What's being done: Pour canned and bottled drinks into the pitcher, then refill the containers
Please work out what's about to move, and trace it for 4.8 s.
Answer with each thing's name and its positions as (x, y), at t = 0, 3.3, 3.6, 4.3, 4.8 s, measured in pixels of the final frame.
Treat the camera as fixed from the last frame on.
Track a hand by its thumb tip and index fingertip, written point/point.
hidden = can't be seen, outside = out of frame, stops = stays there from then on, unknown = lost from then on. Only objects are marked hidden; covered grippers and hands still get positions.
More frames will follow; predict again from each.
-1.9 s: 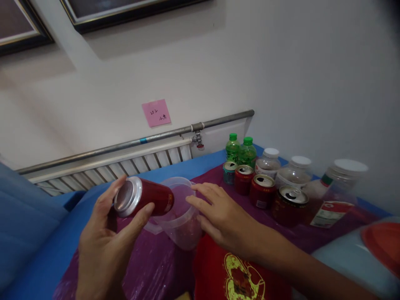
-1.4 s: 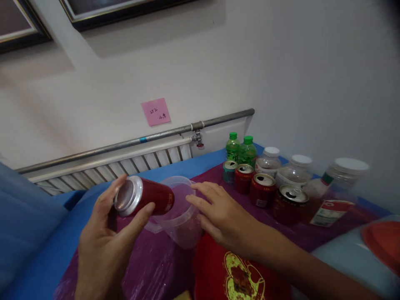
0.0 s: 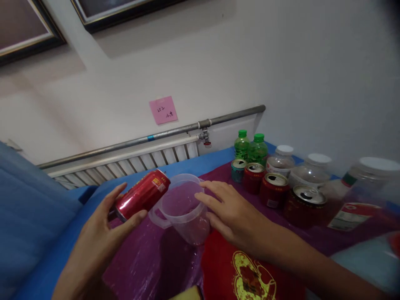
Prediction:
red drink can: (141, 195) (110, 220) (110, 220) hidden hidden
red can with yellow characters: (254, 178) (242, 236) (244, 237) (144, 204) (153, 201)
left hand: (143, 205)/(126, 184) (255, 288)/(227, 208) (248, 294)/(220, 210) (147, 212)/(125, 189) (155, 200)/(123, 183)
right hand: (212, 210)/(194, 199) (257, 235)/(233, 187) (251, 239)/(244, 183) (234, 208)/(222, 177) (210, 211)/(194, 194)

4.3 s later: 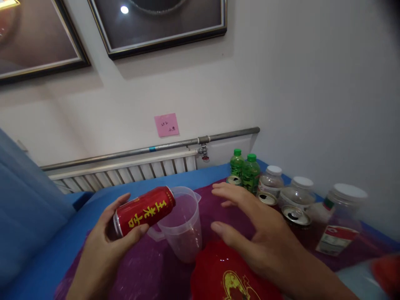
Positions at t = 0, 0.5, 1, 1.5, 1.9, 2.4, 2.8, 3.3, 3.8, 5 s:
red can with yellow characters: (144, 211) (151, 209) (156, 208) (158, 207) (157, 206) (157, 208) (156, 207) (151, 206) (136, 214) hidden
left hand: (145, 219)/(126, 196) (154, 208)/(126, 190) (161, 209)/(133, 189) (163, 213)/(135, 189) (162, 214)/(136, 189) (161, 216)/(139, 189) (160, 216)/(137, 189) (151, 213)/(119, 189) (138, 224)/(117, 196) unknown
right hand: (221, 221)/(213, 192) (202, 224)/(189, 206) (202, 224)/(190, 210) stops

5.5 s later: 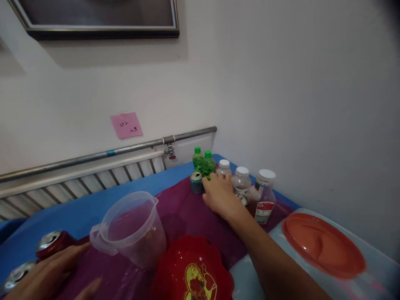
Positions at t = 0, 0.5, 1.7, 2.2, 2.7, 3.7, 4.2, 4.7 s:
red can with yellow characters and barcode: (215, 202) (215, 204) (100, 226) hidden hidden (95, 216) (93, 215) (88, 214)
right hand: (206, 192)/(205, 184) (214, 196)/(211, 193) (171, 225)/(171, 181) (168, 218)/(160, 189) (158, 229)/(140, 213) (158, 230)/(144, 216) stops

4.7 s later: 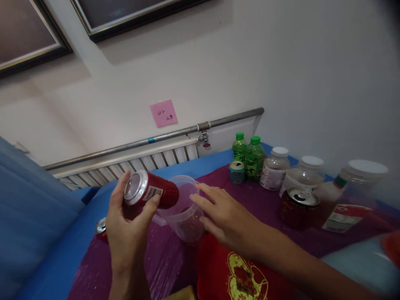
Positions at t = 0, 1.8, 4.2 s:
red can with yellow characters and barcode: (152, 190) (139, 198) hidden
left hand: (155, 191)/(126, 173) (144, 201)/(122, 179) (213, 245)/(206, 205)
right hand: (206, 214)/(191, 199) (207, 214)/(190, 200) (291, 201)/(273, 195)

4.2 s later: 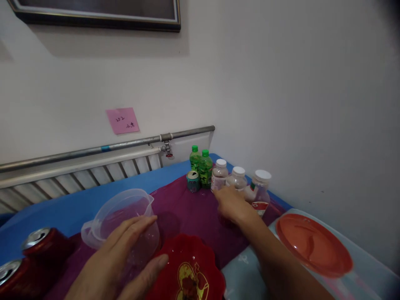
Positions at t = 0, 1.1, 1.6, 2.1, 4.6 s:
left hand: (151, 261)/(147, 220) (99, 243)/(86, 212) unknown
right hand: (225, 203)/(215, 199) (180, 219)/(175, 186) (170, 220)/(158, 201) (154, 216)/(138, 209) (157, 219)/(139, 211)

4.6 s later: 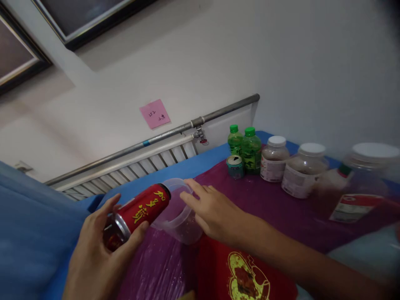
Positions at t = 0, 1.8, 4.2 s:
right hand: (202, 210)/(183, 201) (225, 171)/(228, 163) (201, 201)/(190, 177)

